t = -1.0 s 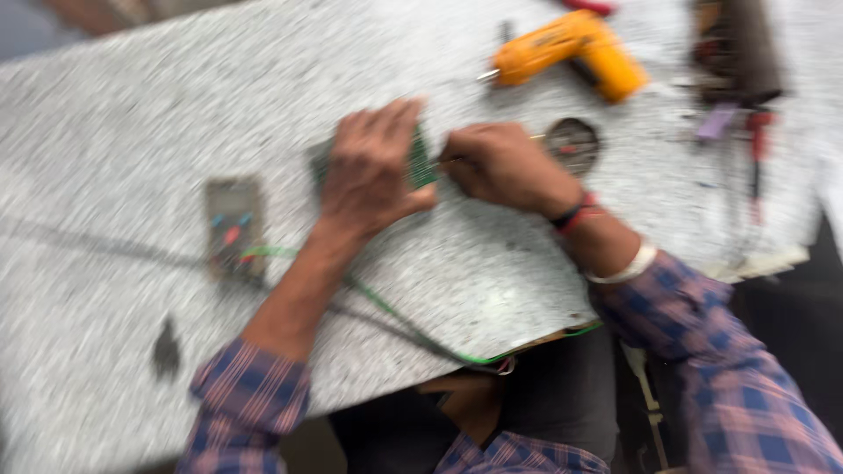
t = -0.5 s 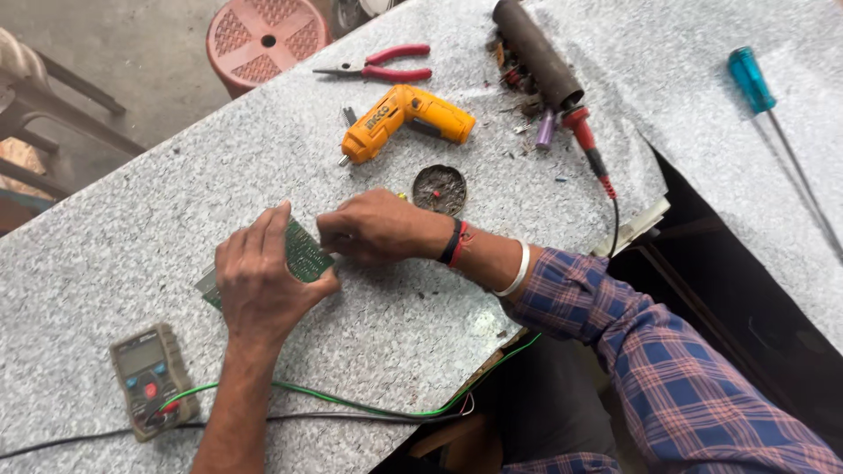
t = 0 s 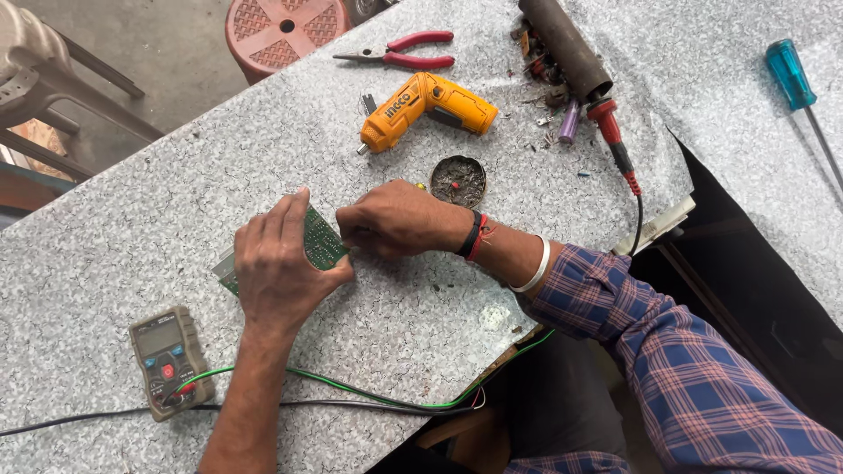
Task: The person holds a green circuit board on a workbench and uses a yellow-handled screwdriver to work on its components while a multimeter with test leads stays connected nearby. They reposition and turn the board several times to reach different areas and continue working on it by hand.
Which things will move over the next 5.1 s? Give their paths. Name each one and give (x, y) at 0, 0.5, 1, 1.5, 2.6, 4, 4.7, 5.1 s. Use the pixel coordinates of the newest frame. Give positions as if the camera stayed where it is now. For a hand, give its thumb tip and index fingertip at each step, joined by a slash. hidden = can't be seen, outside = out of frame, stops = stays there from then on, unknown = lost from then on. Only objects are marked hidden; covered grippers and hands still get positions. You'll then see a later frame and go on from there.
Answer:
green circuit board: (295, 254) (308, 253) (318, 252) (307, 255) (306, 243) stops
yellow-handled screwdriver: (385, 211) (402, 217) hidden hidden (384, 216) (409, 202) (411, 199) (425, 205)
left hand: (343, 257)/(304, 191) (360, 261)/(314, 191) (370, 263)/(324, 194) (358, 261)/(308, 191) (362, 250)/(304, 186) (367, 248)/(321, 182) (369, 247)/(324, 180) (365, 253)/(320, 185)
right hand: (353, 245)/(355, 230) (372, 247)/(373, 234) (376, 247)/(381, 239) (359, 233)/(361, 225) (363, 236)/(371, 235) (398, 150)/(390, 173) (394, 122)/(418, 159) (435, 108)/(446, 178)

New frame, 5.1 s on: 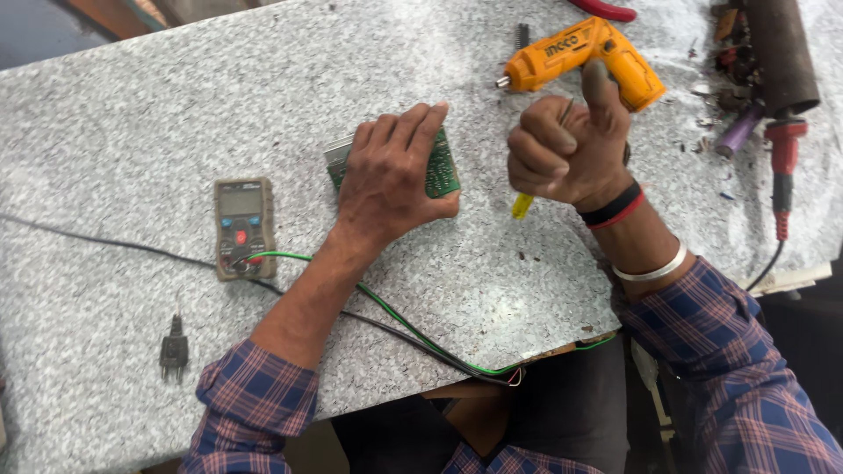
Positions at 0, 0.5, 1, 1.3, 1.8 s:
yellow-handled screwdriver: (540, 166) (535, 150) (492, 151) (487, 154) (478, 165)
left hand: (449, 195)/(438, 105) (458, 196)/(439, 103) (456, 183)/(428, 101) (450, 187)/(421, 100) (449, 189)/(418, 103)
right hand: (605, 60)/(576, 146) (563, 76)/(535, 140) (466, 163)/(465, 151) (457, 162)/(463, 156) (455, 171)/(465, 168)

